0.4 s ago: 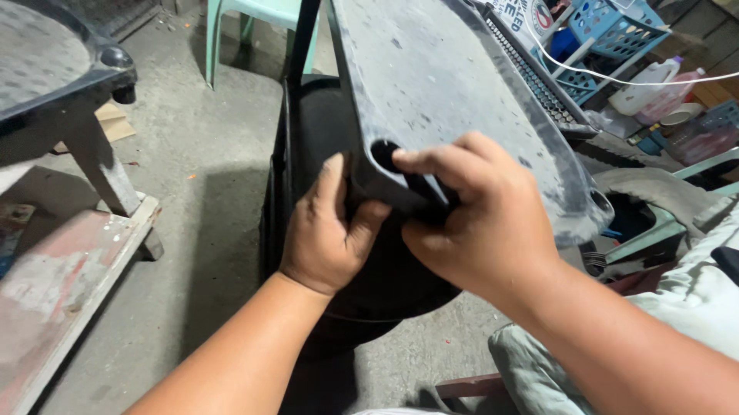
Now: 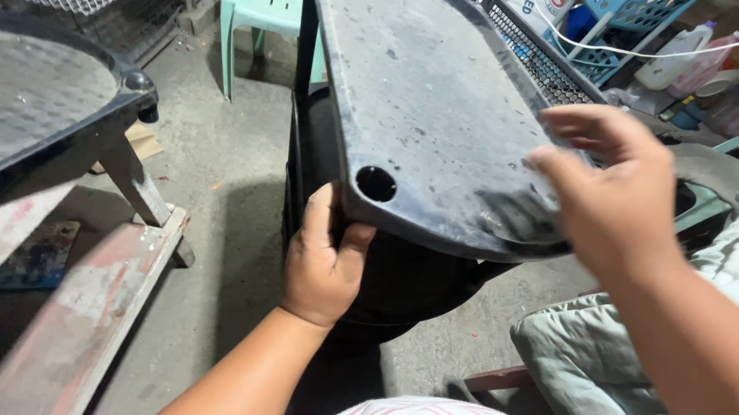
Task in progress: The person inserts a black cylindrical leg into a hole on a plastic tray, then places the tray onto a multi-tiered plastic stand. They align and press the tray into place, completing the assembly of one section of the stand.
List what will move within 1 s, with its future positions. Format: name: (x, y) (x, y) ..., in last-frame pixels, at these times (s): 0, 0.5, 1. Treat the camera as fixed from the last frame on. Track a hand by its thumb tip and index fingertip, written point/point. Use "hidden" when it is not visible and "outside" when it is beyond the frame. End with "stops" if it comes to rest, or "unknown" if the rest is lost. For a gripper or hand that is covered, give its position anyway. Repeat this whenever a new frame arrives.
dusty black plastic tray: (436, 115) (422, 104) (358, 78)
black multi-tiered plastic stand: (381, 277) (366, 278) (329, 264)
left hand: (381, 227)/(348, 177) (324, 222)/(295, 157) (214, 131)/(187, 77)
right hand: (536, 166)/(548, 127) (549, 168)/(533, 172) (468, 149)/(449, 153)

